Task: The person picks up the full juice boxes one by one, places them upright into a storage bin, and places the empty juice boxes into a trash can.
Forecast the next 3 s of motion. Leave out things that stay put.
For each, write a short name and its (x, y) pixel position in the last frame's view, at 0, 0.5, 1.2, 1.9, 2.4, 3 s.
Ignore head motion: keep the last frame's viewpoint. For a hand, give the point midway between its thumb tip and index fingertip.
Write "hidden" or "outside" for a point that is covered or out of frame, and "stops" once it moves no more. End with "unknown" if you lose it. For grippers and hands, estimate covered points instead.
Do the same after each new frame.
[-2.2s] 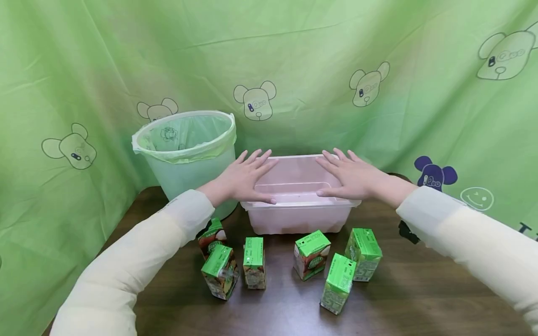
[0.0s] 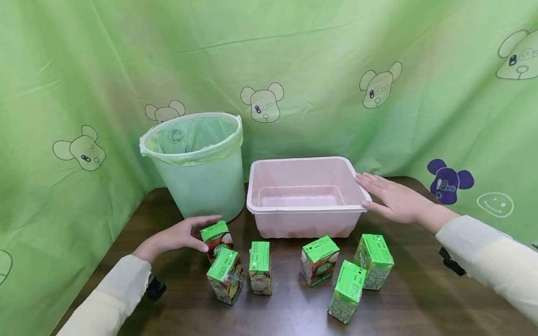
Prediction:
red juice box with green top: (218, 240) (218, 240) (218, 239) (216, 225) (225, 209) (267, 173)
left hand: (230, 231) (234, 234) (235, 236) (233, 217) (243, 200) (287, 160)

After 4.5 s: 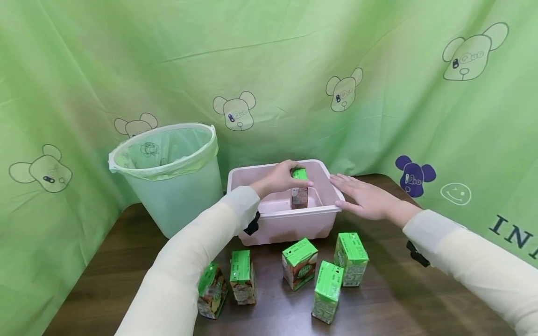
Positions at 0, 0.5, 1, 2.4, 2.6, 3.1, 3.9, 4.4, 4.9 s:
left hand: (323, 178) (326, 185) (326, 189) (321, 185) (316, 179) (294, 179) (239, 236) (222, 273) (226, 281)

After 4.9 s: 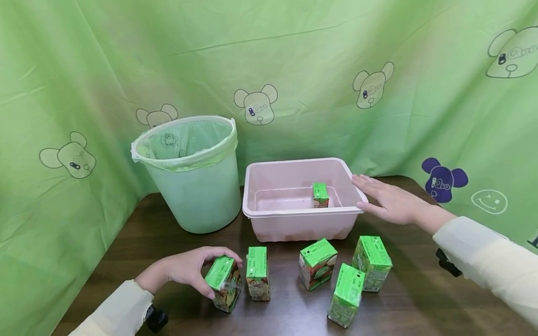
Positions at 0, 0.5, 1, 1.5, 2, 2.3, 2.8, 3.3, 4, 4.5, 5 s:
orange juice box with green top: (224, 283) (219, 278) (213, 251) (230, 213) (265, 180) (279, 180) (293, 183) (297, 187) (301, 193) (304, 195) (305, 196)
left hand: (242, 278) (240, 269) (234, 236) (246, 192) (280, 160) (297, 162) (313, 168) (318, 175) (323, 184) (323, 187) (324, 190)

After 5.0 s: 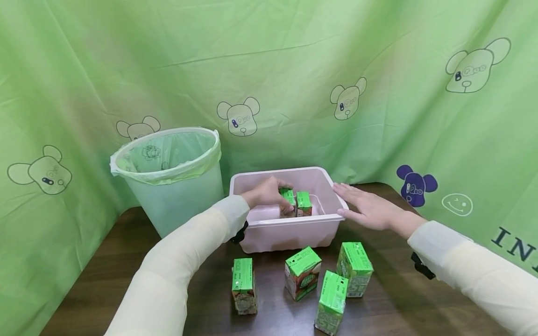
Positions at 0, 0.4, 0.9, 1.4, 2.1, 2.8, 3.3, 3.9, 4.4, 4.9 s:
orange juice box with green top: (244, 286) (244, 286) (244, 286) (244, 286) (244, 286) (244, 286) (243, 283) (243, 283) (245, 280) (246, 250)
left hand: (307, 198) (309, 200) (308, 200) (305, 194) (284, 193) (260, 261) (261, 273) (263, 273) (264, 270) (263, 238)

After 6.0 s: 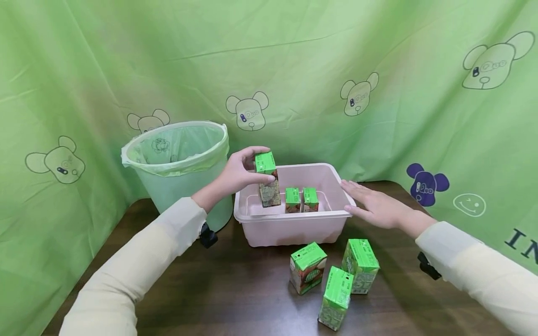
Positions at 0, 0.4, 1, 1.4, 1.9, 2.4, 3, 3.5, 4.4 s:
orange juice box with green top: (267, 179) (272, 180) (272, 189) (274, 193) (277, 195) (278, 197) stops
left hand: (285, 164) (291, 167) (293, 176) (294, 179) (296, 187) (297, 191) (298, 196) (297, 197) unknown

